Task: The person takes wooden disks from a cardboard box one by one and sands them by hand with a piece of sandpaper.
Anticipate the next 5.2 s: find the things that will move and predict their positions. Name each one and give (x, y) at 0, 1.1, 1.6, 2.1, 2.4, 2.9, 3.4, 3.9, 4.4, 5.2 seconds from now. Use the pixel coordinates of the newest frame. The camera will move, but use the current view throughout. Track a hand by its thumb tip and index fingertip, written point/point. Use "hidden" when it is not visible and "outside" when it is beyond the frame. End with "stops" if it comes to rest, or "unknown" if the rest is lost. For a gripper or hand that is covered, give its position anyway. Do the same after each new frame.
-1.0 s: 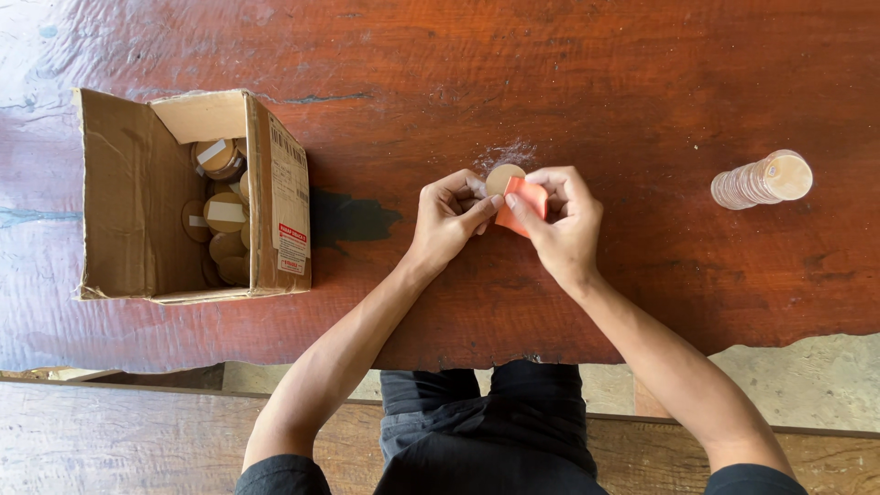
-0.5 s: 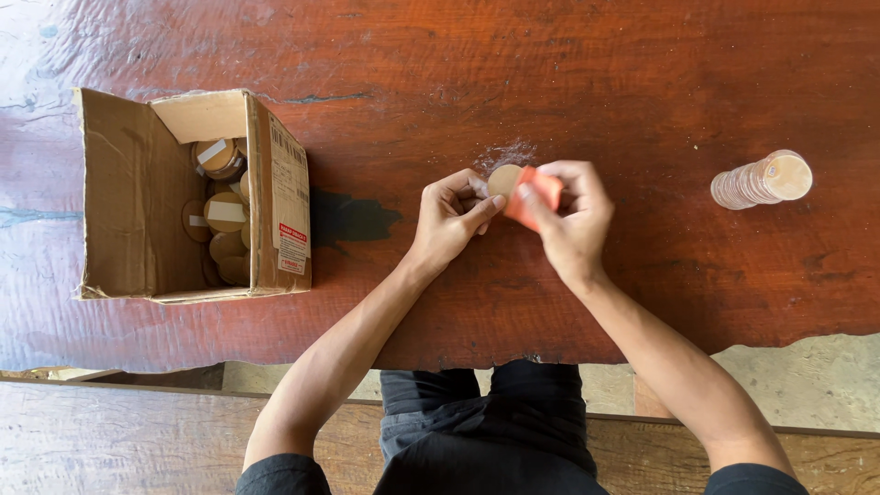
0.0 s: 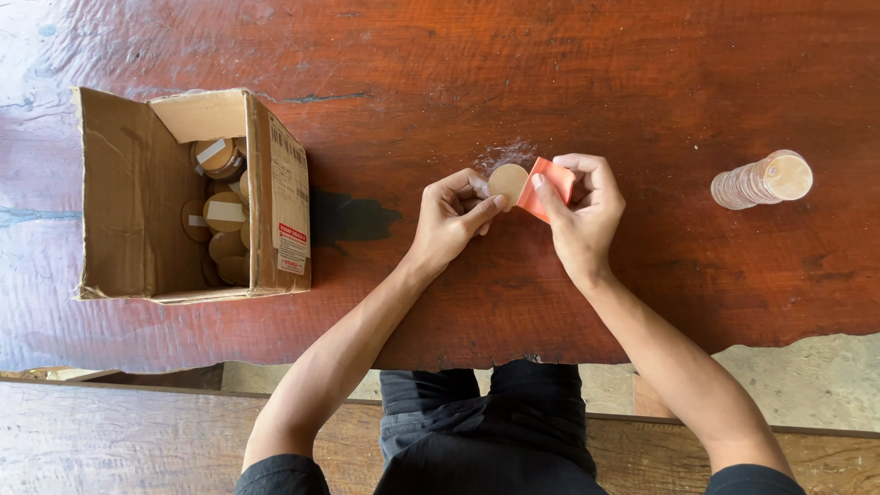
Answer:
folded orange sandpaper: (546, 188) (523, 204) (530, 198) (551, 186) (525, 200) (537, 191) (548, 184) stops
right hand: (539, 174)/(560, 159) (513, 190)/(530, 174) (518, 187)/(537, 166) (542, 169)/(561, 151) (509, 190)/(523, 167) (526, 180)/(545, 169) (539, 173)/(556, 168) stops

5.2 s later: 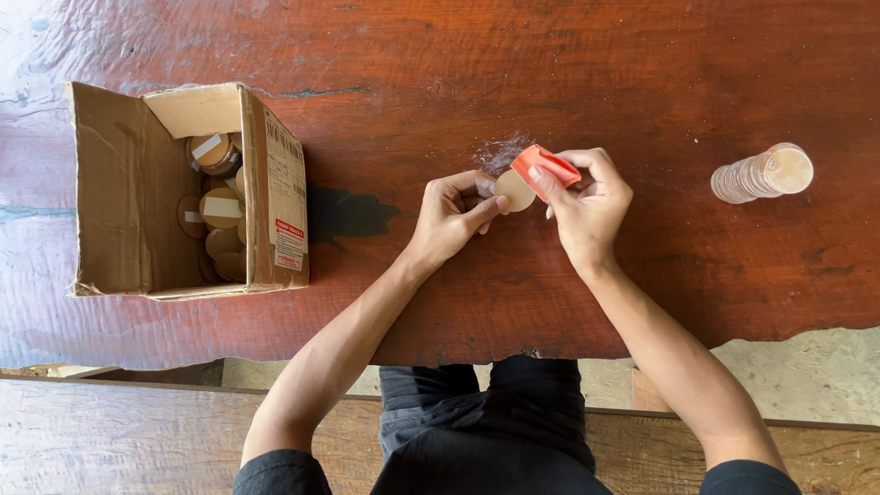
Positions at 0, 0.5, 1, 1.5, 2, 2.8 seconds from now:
folded orange sandpaper: (545, 172) (541, 172) (527, 177) (518, 183) (517, 188) (515, 194)
right hand: (534, 168)/(552, 162) (532, 168)/(551, 168) (520, 176)/(544, 170) (508, 182)/(530, 176) (500, 184)/(516, 180) (516, 178)/(516, 185)

